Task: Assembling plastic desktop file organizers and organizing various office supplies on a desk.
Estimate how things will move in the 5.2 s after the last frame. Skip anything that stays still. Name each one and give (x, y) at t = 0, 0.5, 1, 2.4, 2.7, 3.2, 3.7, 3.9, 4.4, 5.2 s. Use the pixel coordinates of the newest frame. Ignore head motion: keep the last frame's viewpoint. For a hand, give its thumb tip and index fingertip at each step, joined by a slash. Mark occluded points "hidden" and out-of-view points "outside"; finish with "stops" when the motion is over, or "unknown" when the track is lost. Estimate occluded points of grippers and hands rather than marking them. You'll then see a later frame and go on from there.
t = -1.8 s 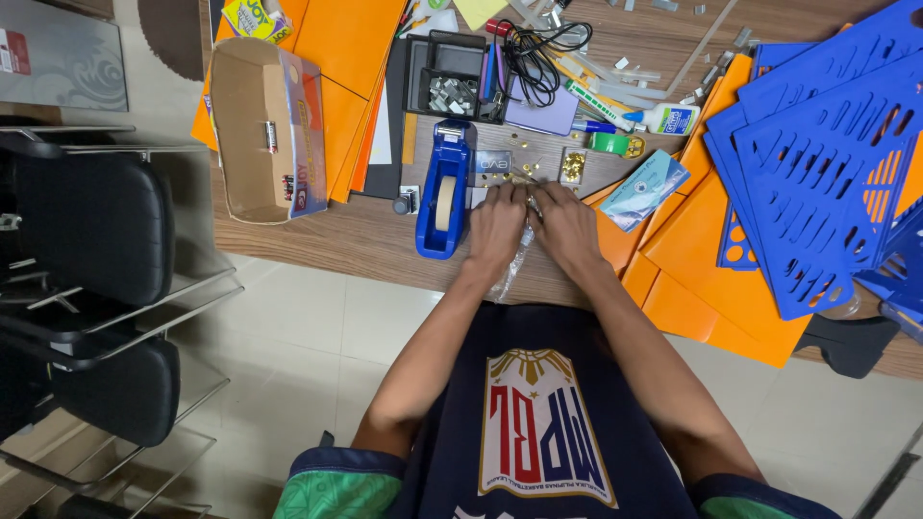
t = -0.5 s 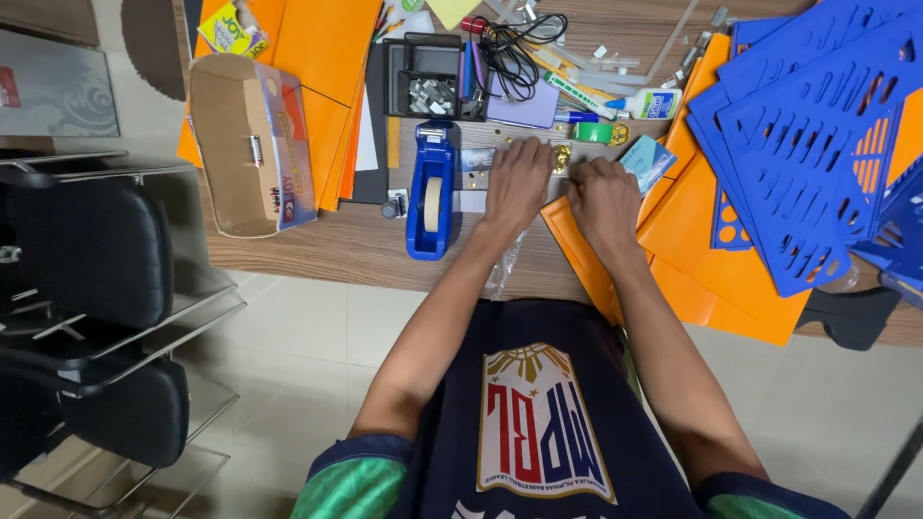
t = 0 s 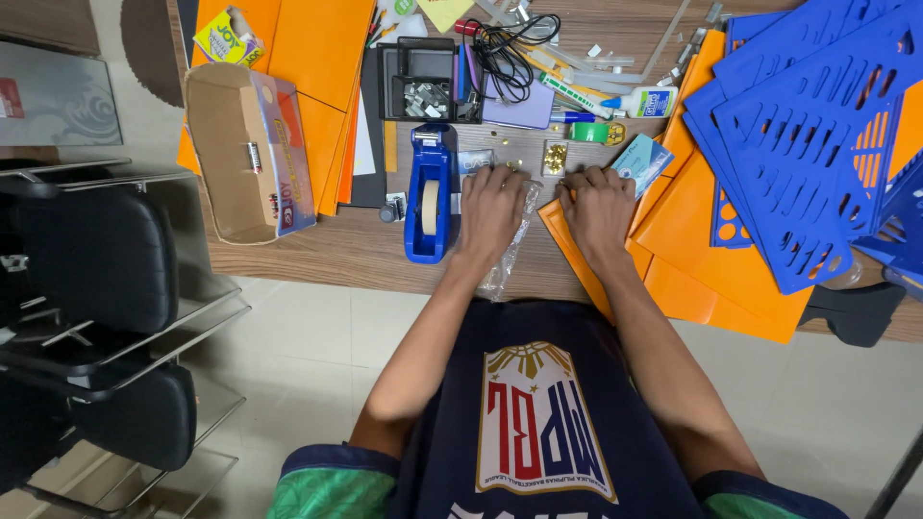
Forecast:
left hand: (523, 191)/(525, 176) (511, 212)/(505, 204) (515, 212)/(505, 207) (506, 194)/(518, 176) (497, 226)/(495, 191) (506, 230)/(506, 201) (491, 222)/(469, 184) (498, 224)/(460, 185) (496, 227)/(444, 186) (483, 211)/(458, 180)
right hand: (561, 189)/(569, 181) (564, 187)/(570, 186) (530, 202)/(529, 188) (552, 185)/(553, 175) (517, 216)/(520, 207) (541, 180)/(547, 177) (500, 199)/(500, 189) (492, 192)/(493, 184) (493, 200)/(489, 187) (489, 200)/(479, 185)

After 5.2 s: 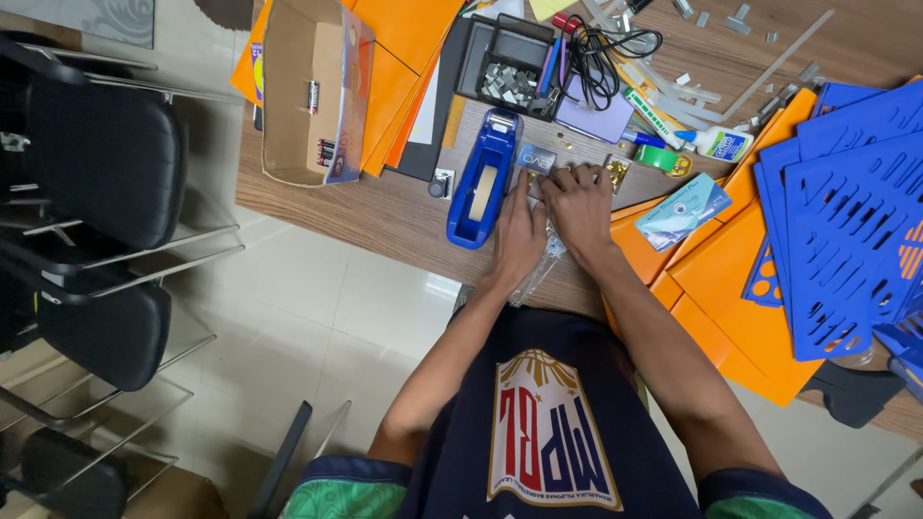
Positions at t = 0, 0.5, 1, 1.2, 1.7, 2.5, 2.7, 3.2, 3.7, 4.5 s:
left hand: (539, 206)/(522, 168) (537, 207)/(523, 167) (547, 202)/(550, 165) (520, 194)/(524, 166) (505, 211)/(506, 168) (537, 200)/(545, 162) (534, 193)/(541, 179) (535, 190)/(542, 187) (534, 191)/(540, 186) (610, 183)/(614, 172)
right hand: (547, 196)/(542, 178) (551, 195)/(546, 184) (606, 185)/(606, 172) (565, 186)/(564, 176) (522, 202)/(513, 176) (564, 169)/(570, 143) (568, 169)/(572, 147) (598, 192)/(602, 179) (581, 187)/(582, 180) (633, 179)/(633, 174)

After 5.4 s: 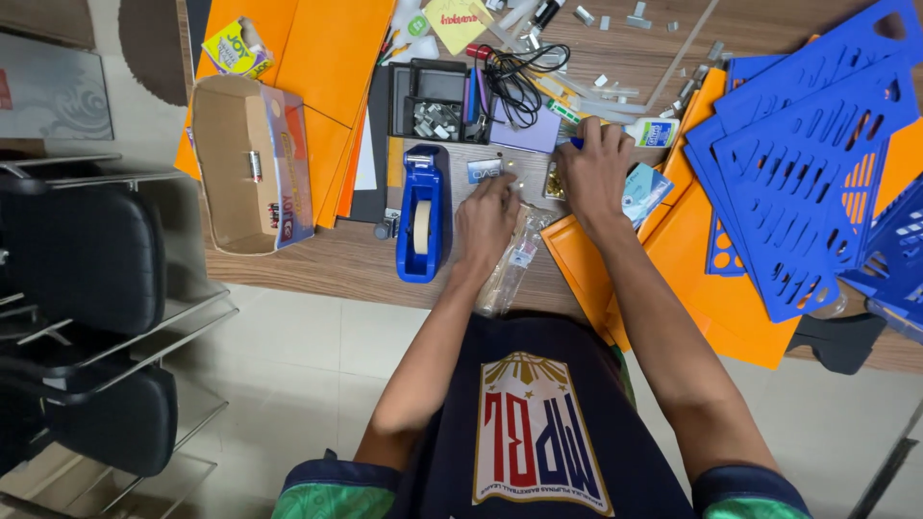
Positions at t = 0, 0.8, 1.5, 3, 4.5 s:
green tape roll: hidden hidden (595, 165) (605, 114) (604, 116)
left hand: (515, 195)/(512, 178) (515, 189)/(513, 190) (530, 182)/(535, 170) (542, 189)/(549, 171) (479, 208)/(478, 207)
right hand: (559, 158)/(565, 150) (555, 156)/(567, 147) (580, 189)/(575, 164) (616, 117)/(632, 105) (522, 190)/(526, 185)

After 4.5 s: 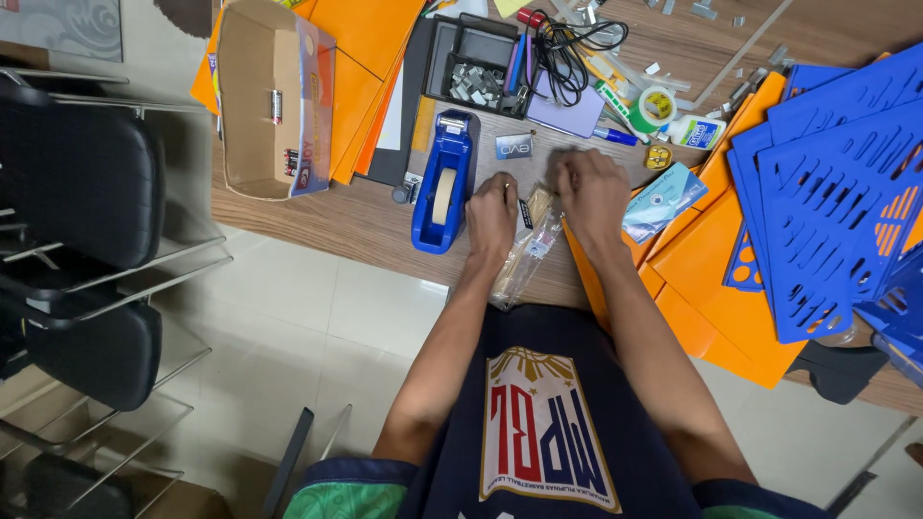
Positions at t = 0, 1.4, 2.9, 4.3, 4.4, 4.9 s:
left hand: (511, 183)/(509, 182) (554, 165)/(562, 151) (530, 214)/(524, 201) (538, 190)/(527, 136) (538, 182)/(525, 128) (540, 199)/(513, 154)
right hand: (560, 170)/(565, 166) (571, 208)/(575, 191) (543, 199)/(544, 187) (602, 180)/(608, 168) (600, 175)/(604, 162) (544, 137)/(552, 136)

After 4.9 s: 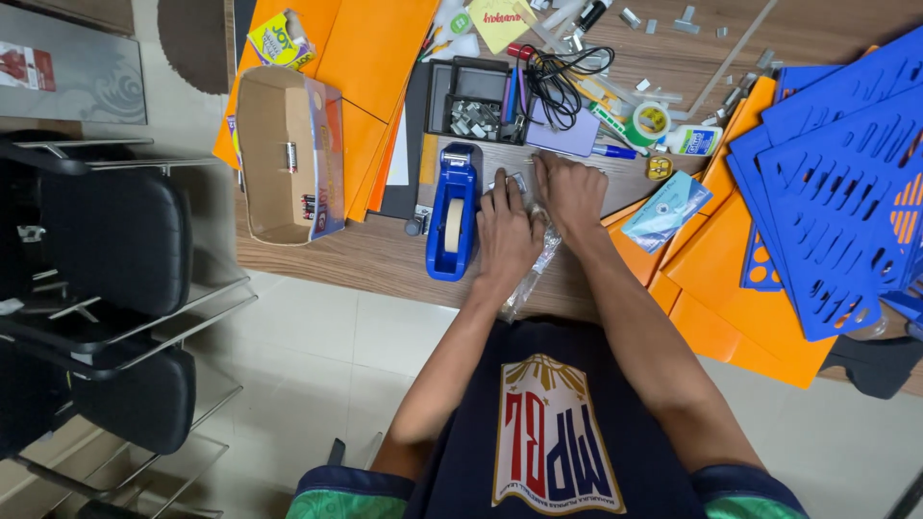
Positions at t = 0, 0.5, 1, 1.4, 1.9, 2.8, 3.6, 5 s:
bunch of silver staple strips: hidden hidden (749, 85) (749, 85) (738, 84) (722, 82) (713, 98) (515, 99)
left hand: (539, 220)/(509, 180) (541, 220)/(519, 183) (569, 222)/(562, 186) (593, 198)/(599, 167) (699, 123)/(710, 91) (698, 111)/(704, 101) (722, 104)/(725, 87) (520, 86)/(523, 63)
right hand: (537, 161)/(545, 160) (541, 156)/(549, 161) (603, 189)/(608, 189) (621, 183)/(629, 160) (731, 95)/(774, 40) (727, 91)/(741, 60) (728, 99)/(742, 83) (540, 110)/(537, 94)

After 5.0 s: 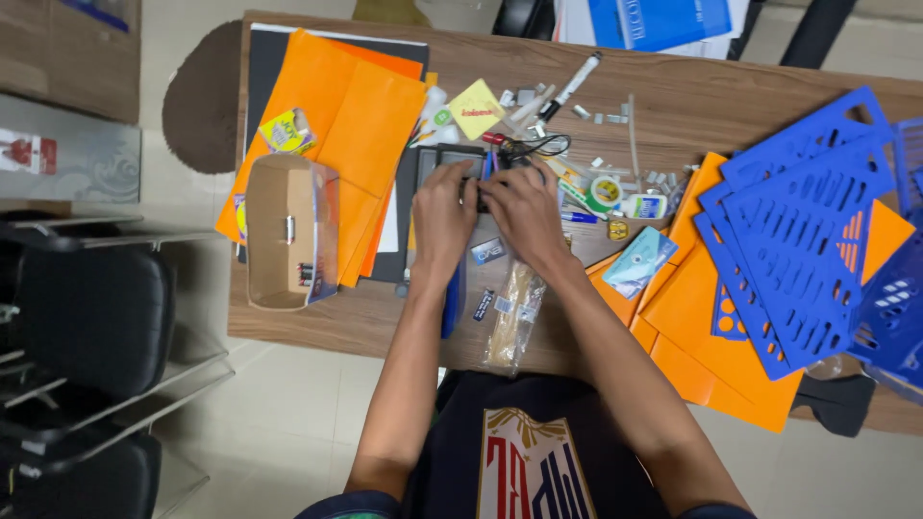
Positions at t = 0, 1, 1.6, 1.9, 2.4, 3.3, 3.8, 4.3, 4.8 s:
bunch of silver staple strips: (467, 187) (452, 202) stops
bunch of silver staple strips: (668, 183) (641, 197) (652, 196) (664, 198) (670, 203) (465, 202) (430, 201) (440, 198) (449, 195)
left hand: (466, 182)/(468, 163) (622, 202)/(626, 189) (629, 200)/(650, 183) (639, 201)/(651, 192) (641, 205)/(645, 201) (478, 197)/(472, 188) (431, 208)/(428, 184) (483, 194)/(487, 176) (619, 217)/(628, 201)
right hand: (487, 200)/(483, 187) (635, 209)/(645, 185) (650, 209)/(654, 202) (666, 205)/(672, 196) (688, 197)/(698, 190) (514, 204)/(522, 192) (446, 205)/(442, 193) (514, 203)/(513, 189) (658, 211)/(650, 199)

